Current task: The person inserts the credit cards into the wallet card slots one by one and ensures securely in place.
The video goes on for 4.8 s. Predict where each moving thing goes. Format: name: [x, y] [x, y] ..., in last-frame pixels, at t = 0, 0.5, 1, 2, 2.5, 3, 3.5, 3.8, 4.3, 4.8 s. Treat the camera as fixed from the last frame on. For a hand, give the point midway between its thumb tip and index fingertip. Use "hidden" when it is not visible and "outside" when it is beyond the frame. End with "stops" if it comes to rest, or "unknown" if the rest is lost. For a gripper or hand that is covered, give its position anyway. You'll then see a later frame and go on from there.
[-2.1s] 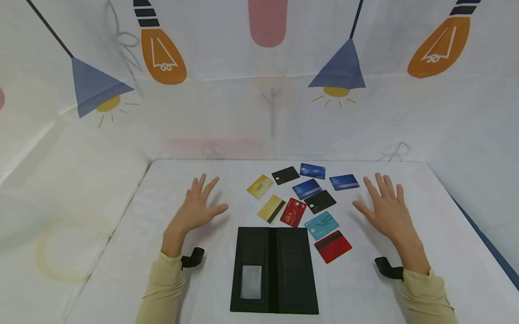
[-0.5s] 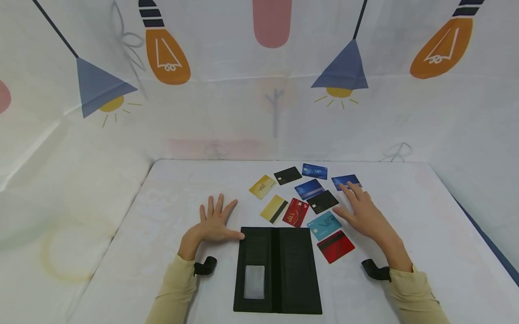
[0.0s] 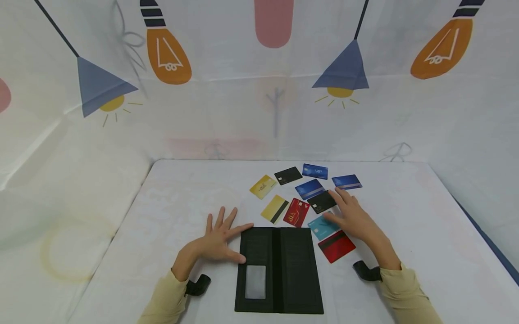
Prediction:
black credit card: [322, 202] [322, 201] [323, 200] [320, 199] [321, 197] [316, 194] [295, 200] [284, 208] [269, 222] [259, 235]
right hand: [330, 205] [330, 203] [330, 205] [328, 194] [329, 191] [323, 189] [302, 195] [290, 201] [271, 217] [260, 229]

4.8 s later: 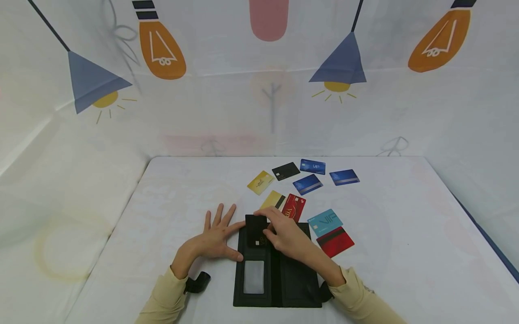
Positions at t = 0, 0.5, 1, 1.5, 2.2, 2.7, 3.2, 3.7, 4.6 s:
black credit card: [257, 231] [255, 239] [255, 239] [255, 241] [255, 253] [254, 259] stops
right hand: [258, 226] [255, 232] [255, 234] [256, 234] [255, 247] [256, 253] [256, 256] [262, 243] [305, 214]

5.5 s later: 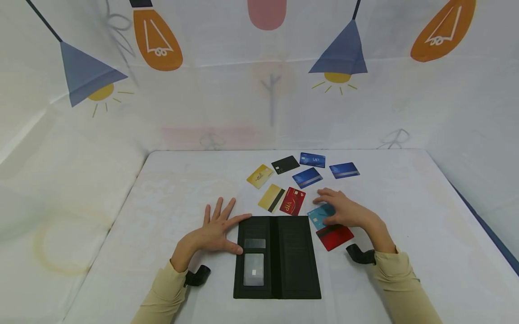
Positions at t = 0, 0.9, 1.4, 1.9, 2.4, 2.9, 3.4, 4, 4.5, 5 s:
teal credit card: [324, 215] [326, 204] [328, 204] [327, 199] [326, 193] [323, 192] [316, 188] [305, 189] [286, 197] [264, 213]
right hand: [321, 215] [328, 206] [331, 200] [330, 195] [330, 187] [328, 185] [322, 183] [314, 184] [293, 192] [269, 208]

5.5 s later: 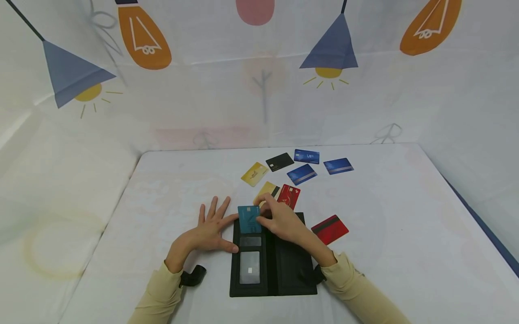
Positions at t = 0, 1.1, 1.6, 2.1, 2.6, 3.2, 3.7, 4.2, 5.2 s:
teal credit card: [250, 220] [250, 221] [249, 221] [250, 225] [249, 232] [250, 234] [249, 226] stops
red VIP credit card: [289, 197] [289, 197] [289, 197] [289, 197] [289, 197] [289, 197] [289, 197] [290, 195] [315, 193]
right hand: [256, 214] [256, 217] [256, 219] [254, 226] [254, 237] [257, 240] [259, 236] [281, 215] [316, 197]

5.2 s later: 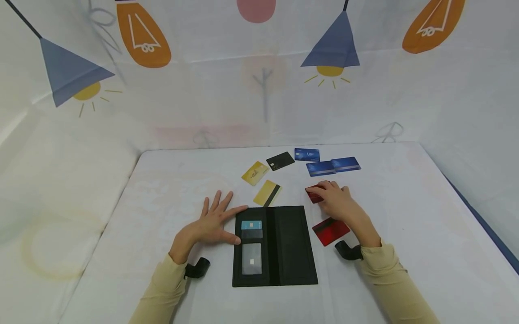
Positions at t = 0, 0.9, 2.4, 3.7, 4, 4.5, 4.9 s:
red VIP credit card: [317, 193] [325, 202] [336, 200] [337, 195] [335, 190] [331, 186] [317, 184]
right hand: [317, 197] [321, 198] [339, 201] [338, 193] [337, 184] [333, 180] [318, 178]

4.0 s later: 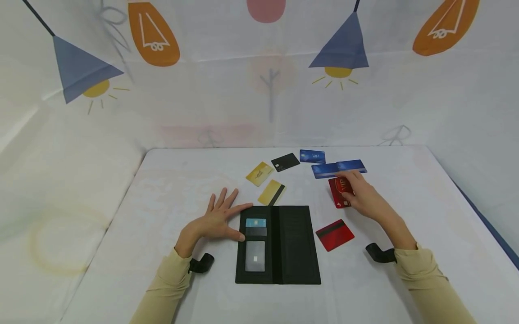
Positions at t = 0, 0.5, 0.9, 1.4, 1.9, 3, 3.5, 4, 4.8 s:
red VIP credit card: [341, 193] [337, 188] [322, 186] [297, 188] [277, 190] [256, 204] stops
right hand: [343, 186] [339, 182] [324, 179] [298, 181] [277, 183] [255, 198] [256, 197] [256, 198] [255, 203]

